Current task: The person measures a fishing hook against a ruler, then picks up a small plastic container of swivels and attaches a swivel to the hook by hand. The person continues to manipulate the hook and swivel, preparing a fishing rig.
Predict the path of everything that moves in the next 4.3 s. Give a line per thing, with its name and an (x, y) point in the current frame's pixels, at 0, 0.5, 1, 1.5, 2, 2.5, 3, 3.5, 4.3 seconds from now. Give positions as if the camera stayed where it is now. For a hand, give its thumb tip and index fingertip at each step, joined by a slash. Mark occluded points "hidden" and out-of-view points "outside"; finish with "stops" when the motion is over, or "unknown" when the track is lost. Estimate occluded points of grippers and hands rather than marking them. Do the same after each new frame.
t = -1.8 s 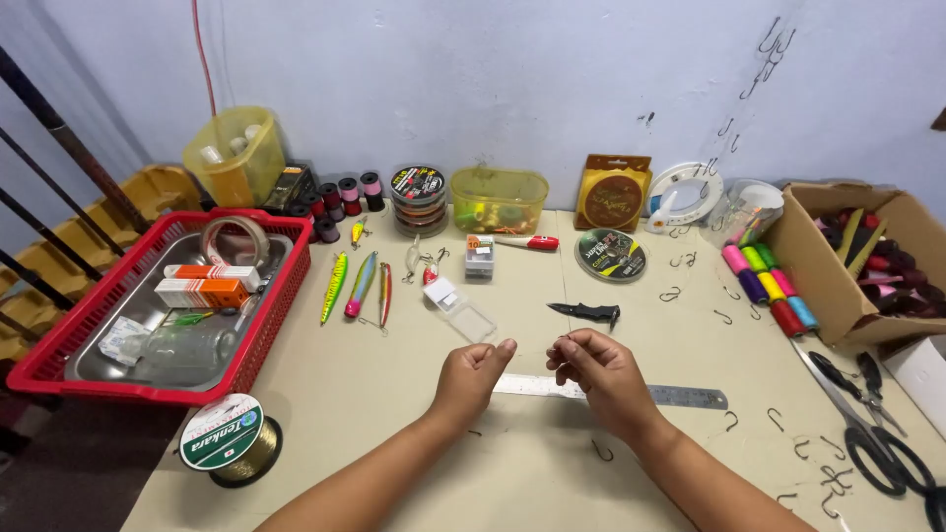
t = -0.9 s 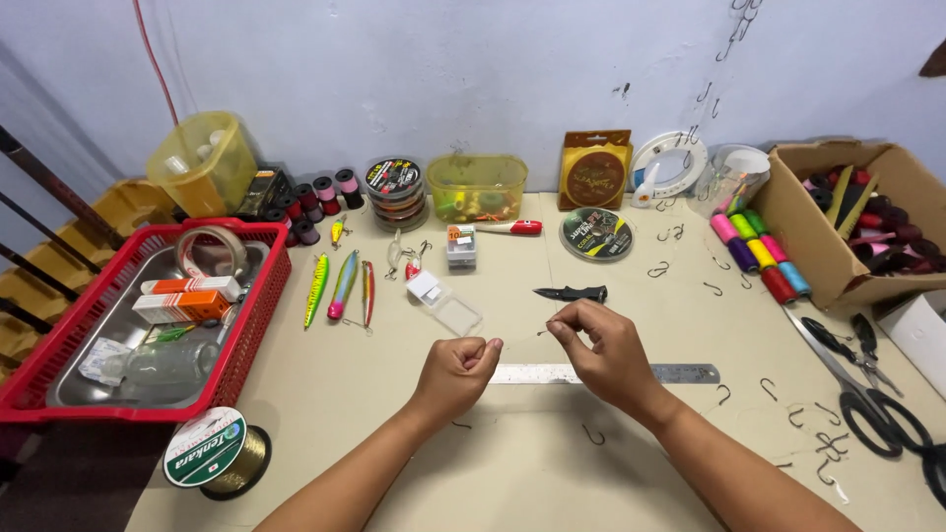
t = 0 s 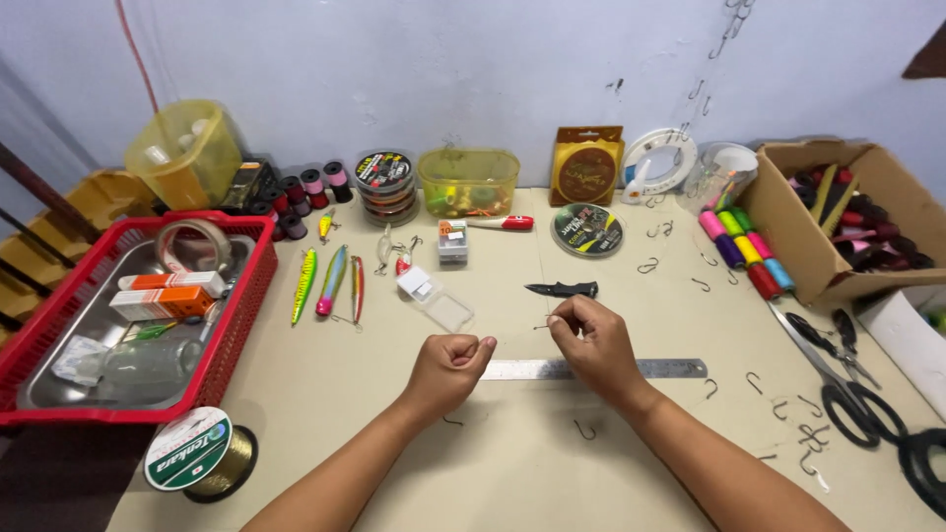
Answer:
clear fishing line rig with hooks: (537, 330) (537, 317) (568, 357) (550, 373) (570, 409) (570, 409) (570, 409) (570, 409) (545, 381)
left hand: (488, 343)/(458, 373) (482, 334)/(453, 372) (467, 347)/(470, 341) (421, 405)/(427, 374) (512, 459)/(516, 336) outside/(524, 473) outside/(567, 486) (381, 345)/(421, 364) (412, 390)/(419, 384)
right hand: (554, 317)/(551, 329) (559, 310)/(553, 319) (595, 290)/(588, 293) (566, 323)/(561, 331) (491, 432)/(484, 345) unknown

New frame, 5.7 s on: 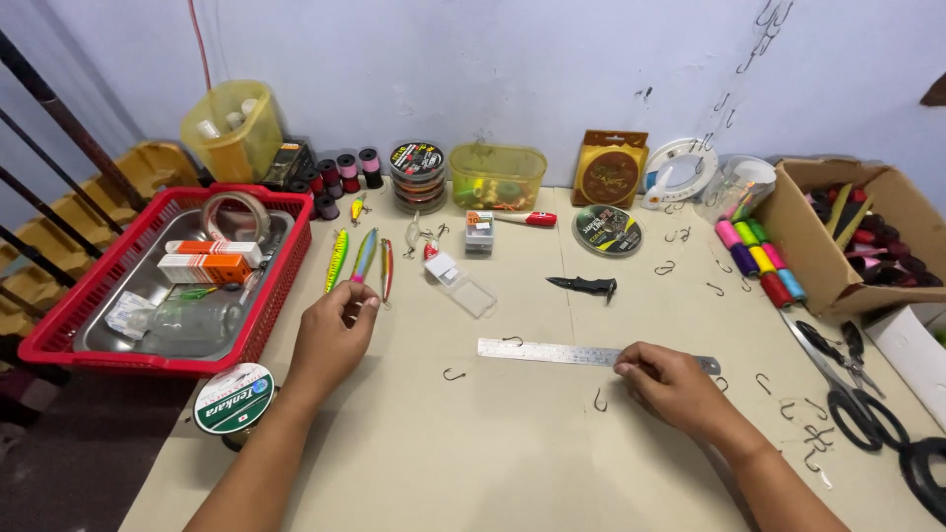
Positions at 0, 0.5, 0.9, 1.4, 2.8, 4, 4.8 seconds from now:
clear fishing line rig with hooks: (513, 343) (516, 342) (575, 312) (580, 347) (574, 360) stops
left hand: (374, 301)/(375, 304) (311, 277)/(314, 278) (354, 290)/(357, 295) (411, 348)/(413, 346) (445, 340)/(444, 349) stops
right hand: (624, 367)/(617, 378) (685, 336)/(682, 344) (735, 322)/(734, 328) (738, 355)/(738, 365) (728, 360)/(721, 373) stops

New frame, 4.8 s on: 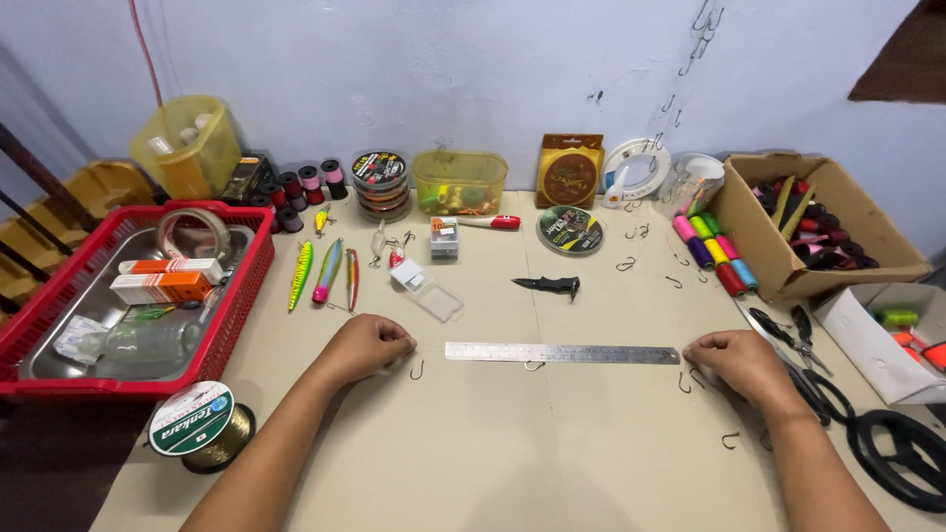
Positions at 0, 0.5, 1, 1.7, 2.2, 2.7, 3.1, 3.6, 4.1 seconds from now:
clear fishing line rig with hooks: (544, 358) (547, 326) (558, 329) (541, 365) (445, 388) (498, 395) (545, 407) (531, 384) (534, 372)
left hand: (411, 343)/(411, 354) (386, 315)/(387, 317) (363, 316)/(364, 317) (393, 325)/(395, 334) (429, 359)/(437, 358) (424, 355)/(428, 362) (443, 365)/(443, 371) (445, 356)/(445, 365) (430, 354)/(433, 363)
right hand: (688, 352)/(686, 360) (704, 327)/(710, 336) (717, 321)/(720, 328) (680, 319)/(673, 314) (447, 387)/(443, 383) (531, 417)/(527, 416) (597, 450)/(596, 450) (555, 393)/(549, 391) (616, 390)/(610, 396)

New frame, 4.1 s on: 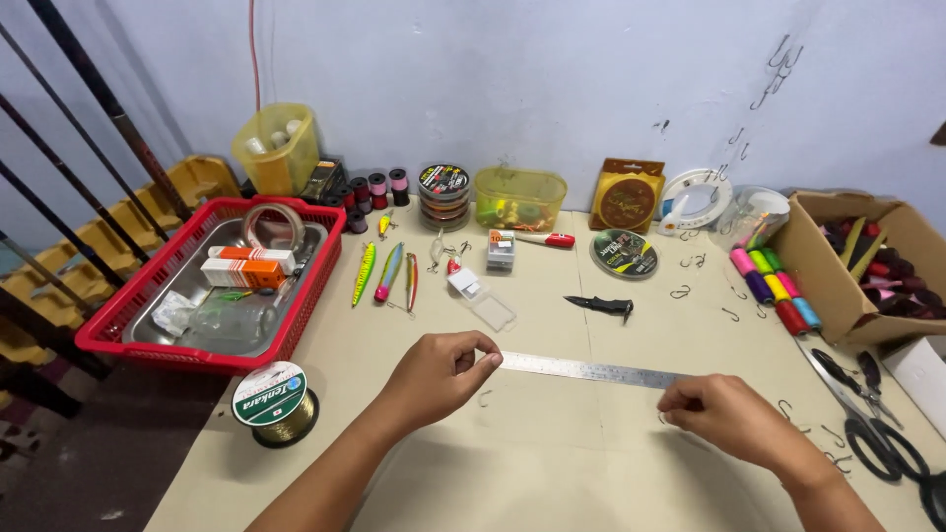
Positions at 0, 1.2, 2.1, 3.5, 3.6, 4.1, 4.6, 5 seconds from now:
clear fishing line rig with hooks: (591, 387) (599, 367) (612, 374) (617, 374) (616, 374) (620, 370) (605, 385) (589, 379)
left hand: (494, 358)/(495, 367) (496, 353)/(498, 351) (492, 352)/(494, 350) (496, 351)/(495, 349) (496, 352)/(495, 350) (509, 334)/(510, 331) (554, 302)/(552, 305) (570, 314)/(571, 320)
right hand: (670, 414)/(664, 420) (622, 370)/(619, 373) (641, 370)/(645, 375) (646, 370)/(649, 376) (646, 370)/(650, 377) (640, 378)/(644, 384) (622, 331)/(613, 328) (588, 318)/(582, 316)

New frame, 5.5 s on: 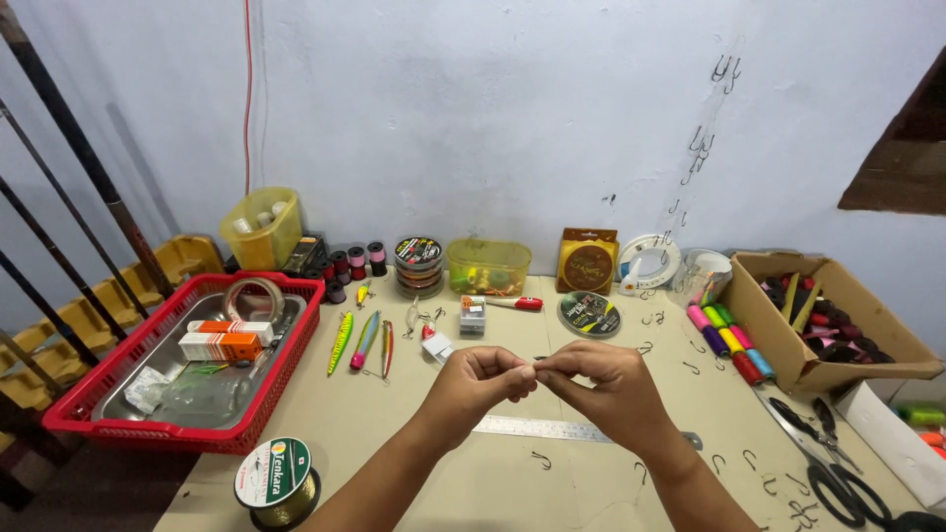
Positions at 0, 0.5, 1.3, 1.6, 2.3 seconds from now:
clear fishing line rig with hooks: (541, 429) (535, 441) (525, 468) (526, 491) (536, 475)
gold line spool with green and white label: (279, 482) (279, 482) (279, 482) (286, 498) (212, 445)
left hand: (532, 372)/(532, 380) (534, 409)/(531, 414) (465, 429)/(470, 411) (335, 481)/(330, 423) (209, 436)/(221, 381)
right hand: (539, 375)/(535, 372) (536, 408)/(535, 405) (541, 414)/(539, 420) (544, 488)/(551, 494) (561, 419)/(559, 426)

